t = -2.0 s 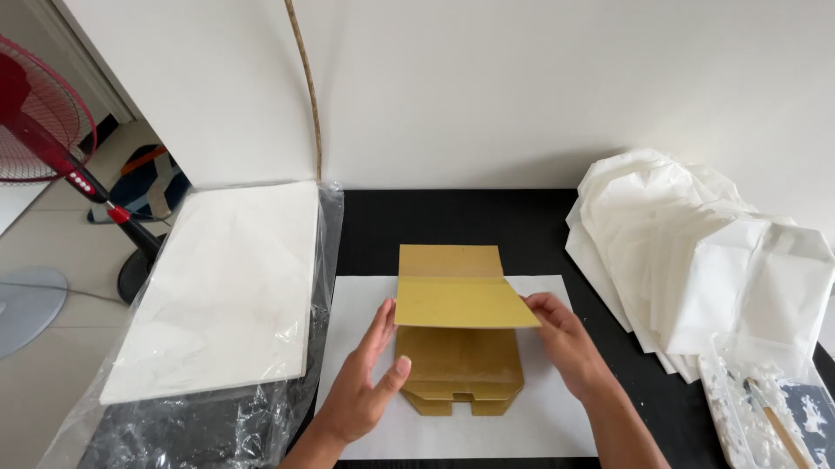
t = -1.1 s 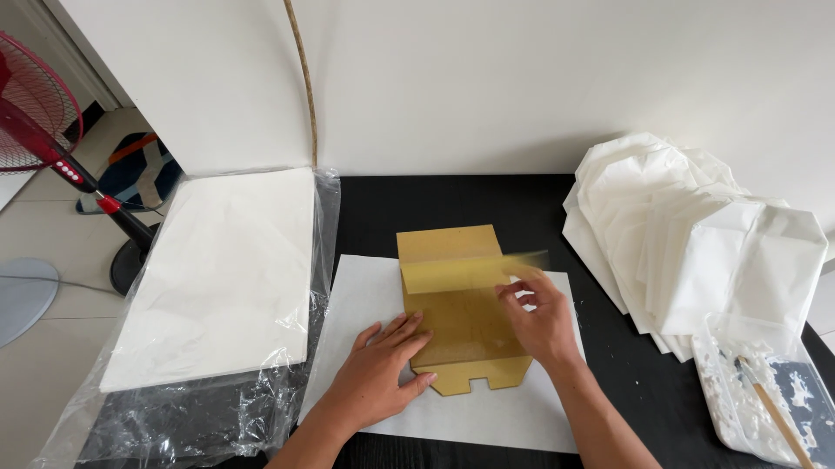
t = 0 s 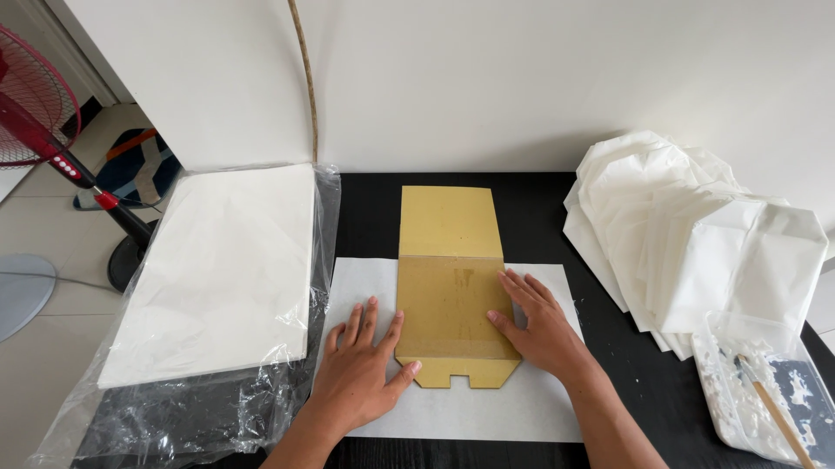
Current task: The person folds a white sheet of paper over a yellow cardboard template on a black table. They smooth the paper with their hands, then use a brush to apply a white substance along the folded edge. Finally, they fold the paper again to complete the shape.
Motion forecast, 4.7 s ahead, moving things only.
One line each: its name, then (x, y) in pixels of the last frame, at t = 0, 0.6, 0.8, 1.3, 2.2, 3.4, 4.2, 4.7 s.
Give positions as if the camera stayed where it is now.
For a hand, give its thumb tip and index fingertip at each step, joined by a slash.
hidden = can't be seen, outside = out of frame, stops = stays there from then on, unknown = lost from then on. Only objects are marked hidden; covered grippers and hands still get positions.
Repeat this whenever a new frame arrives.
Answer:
yellow cardboard template: (453, 287) (447, 285) (447, 286) (446, 288) (457, 243) stops
white sheet of paper: (449, 408) (449, 408) (452, 408) (450, 409) (452, 410) (457, 411) (483, 410) (456, 362)
left hand: (418, 363)/(399, 312) (413, 349)/(380, 303) (399, 343)/(341, 301) (413, 339)/(364, 292) outside/(363, 325) (358, 290)/(318, 301) (394, 299)/(390, 280) (451, 306)/(428, 280)
right hand: (491, 314)/(502, 274) (484, 315)/(492, 282) (488, 314)/(492, 281) (489, 317)/(494, 283) (483, 323)/(494, 281) (484, 323)/(496, 281) (482, 324)/(493, 280) (482, 332)/(491, 286)

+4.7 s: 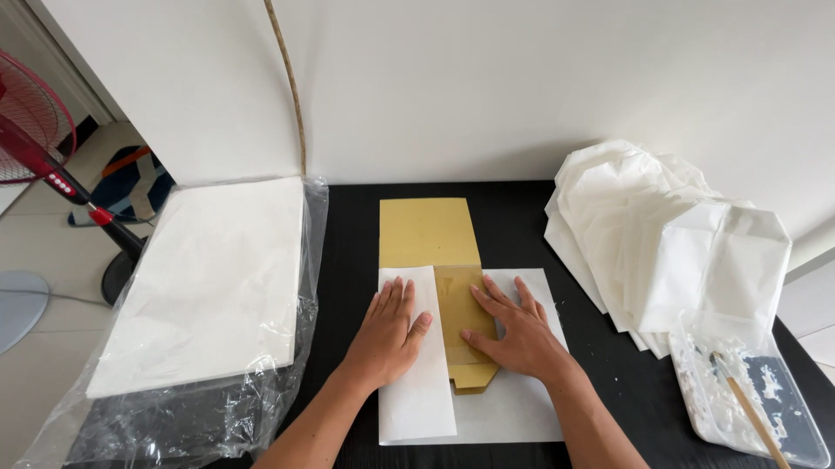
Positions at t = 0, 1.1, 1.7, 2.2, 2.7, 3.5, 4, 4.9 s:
white sheet of paper: (437, 365) (437, 373) (512, 369) (516, 366) (516, 357) (448, 365) (449, 356) (451, 355)
left hand: (432, 310)/(412, 286) (438, 338)/(418, 298) (441, 340)/(419, 291) (446, 346)/(420, 292) (448, 344)/(421, 291) (453, 346)/(422, 291) (447, 344)/(428, 290) (465, 361)/(446, 301)
right hand: (464, 335)/(474, 290) (490, 316)/(516, 287) (506, 309)/(523, 273) (580, 271)/(552, 254) (563, 264)/(513, 302) (453, 334)/(459, 290) (466, 330)/(474, 292) (452, 322)/(468, 285)

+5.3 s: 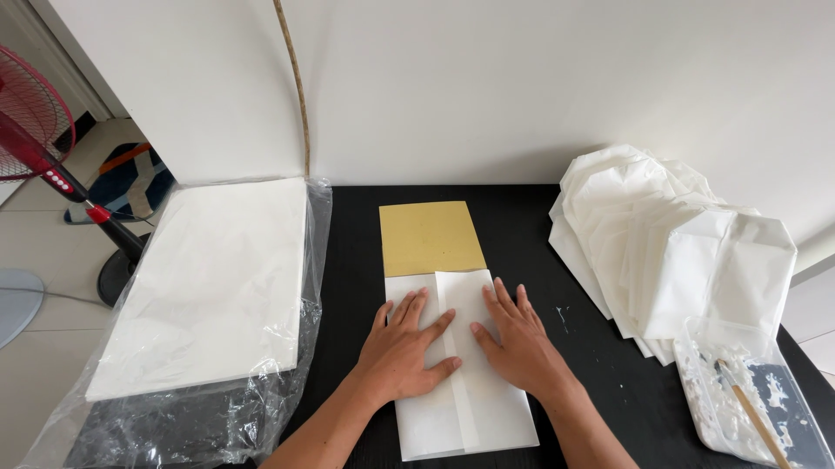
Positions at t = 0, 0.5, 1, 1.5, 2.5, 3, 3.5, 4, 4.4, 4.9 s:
left hand: (462, 359)/(452, 310) (459, 359)/(449, 307) (457, 356)/(443, 303) (468, 368)/(446, 300) (470, 363)/(459, 319) (457, 353)/(457, 313) (463, 367)/(448, 310) (460, 384)/(446, 310) (465, 405)/(448, 317) (467, 405)/(448, 316)
right hand: (475, 326)/(487, 286) (488, 274)/(495, 263) (476, 280)/(488, 265) (481, 277)/(489, 262) (470, 326)/(486, 296) (500, 434)/(515, 371) outside/(522, 468) (507, 407)/(500, 358) (498, 365)/(499, 325) (495, 360)/(497, 322)

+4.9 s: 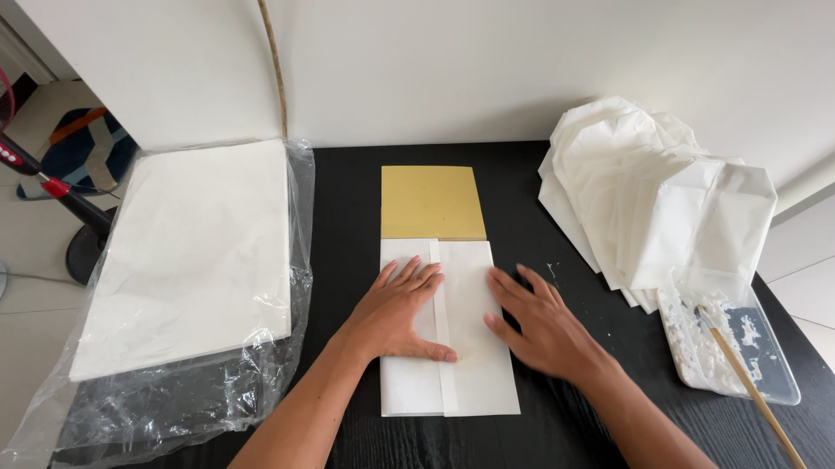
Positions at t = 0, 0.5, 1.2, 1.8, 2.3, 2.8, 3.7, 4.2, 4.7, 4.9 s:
white sheet of paper: (445, 323) (444, 322) (445, 322) (445, 325) (447, 330) (449, 340) stops
left hand: (464, 364)/(441, 279) (455, 359)/(441, 271) (441, 321)/(411, 275) (442, 345)/(420, 285) (445, 356)/(422, 292) (448, 370)/(429, 293) (428, 349)/(431, 299) (431, 359)/(439, 287) (425, 362)/(440, 285) (444, 343)/(440, 282)
right hand: (489, 320)/(489, 283) (510, 465)/(507, 400) (456, 315)/(463, 271) (445, 310)/(458, 260) (440, 306)/(459, 258) (438, 308)/(453, 257) (431, 307)/(452, 259) (435, 301)/(452, 257) (437, 324)/(458, 273) (454, 372)/(473, 303)

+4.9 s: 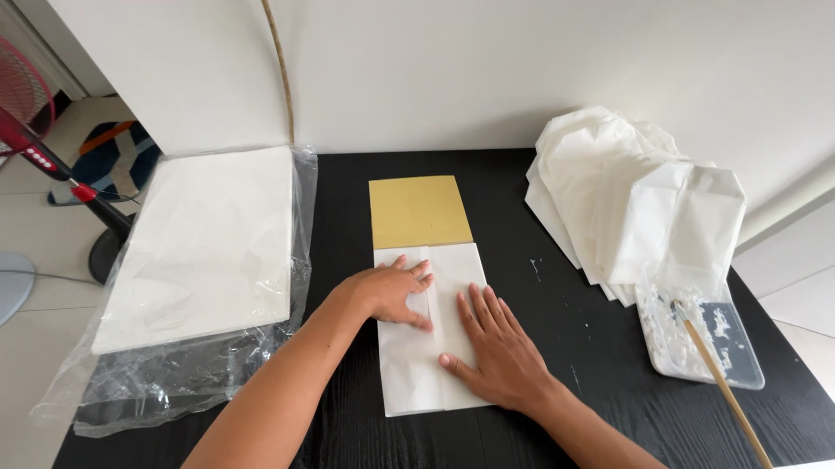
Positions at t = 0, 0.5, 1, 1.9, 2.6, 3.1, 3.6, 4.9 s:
white sheet of paper: (438, 330) (440, 325) (443, 305) (432, 325) (437, 326) (436, 343) (446, 349) (499, 357)
long wooden glue brush: (725, 388) (725, 388) (725, 388) (725, 388) (725, 388) (725, 388) (725, 388) (819, 432)
left hand: (432, 330)/(431, 276) (428, 304)/(433, 275) (429, 275)/(433, 275) (429, 277)/(427, 266) (425, 300)/(431, 280) (423, 323)/(431, 290) (425, 286)/(408, 241) (506, 259)/(487, 265)
right hand: (440, 357)/(460, 294) outside/(490, 395) (417, 375)/(390, 334) outside/(363, 427) outside/(406, 451) (473, 431)/(471, 396) (518, 412)/(518, 408) outside

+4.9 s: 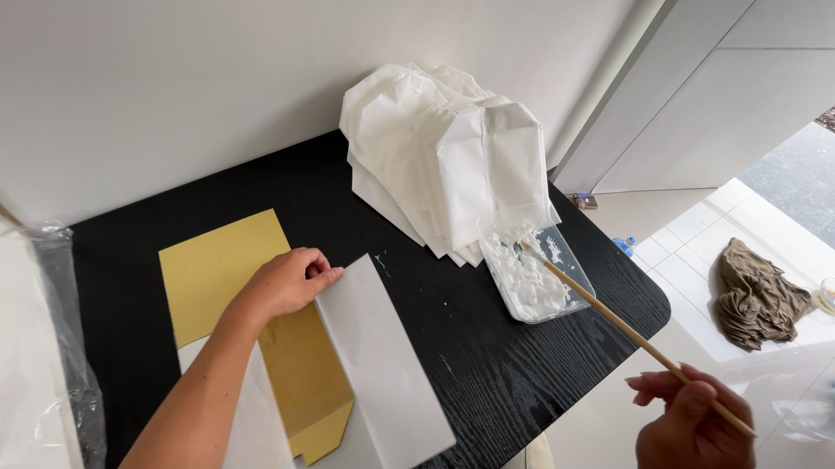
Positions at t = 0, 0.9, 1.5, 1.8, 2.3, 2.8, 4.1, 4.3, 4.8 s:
long wooden glue brush: (635, 336) (562, 328) (490, 315) (502, 315) (489, 304) (500, 215) (514, 231) (498, 302) (469, 314)
left hand: (339, 271)/(323, 283) (352, 292)/(324, 292) (355, 289)/(330, 289) (357, 286)/(329, 289) stops
right hand: (712, 377)/(687, 370) (640, 369)/(624, 350) (550, 334)/(528, 326) (565, 331)/(542, 324) (559, 310)/(531, 316) (575, 186)/(553, 195) (571, 206)/(556, 211) (534, 305)/(521, 309) (499, 325)/(490, 320)

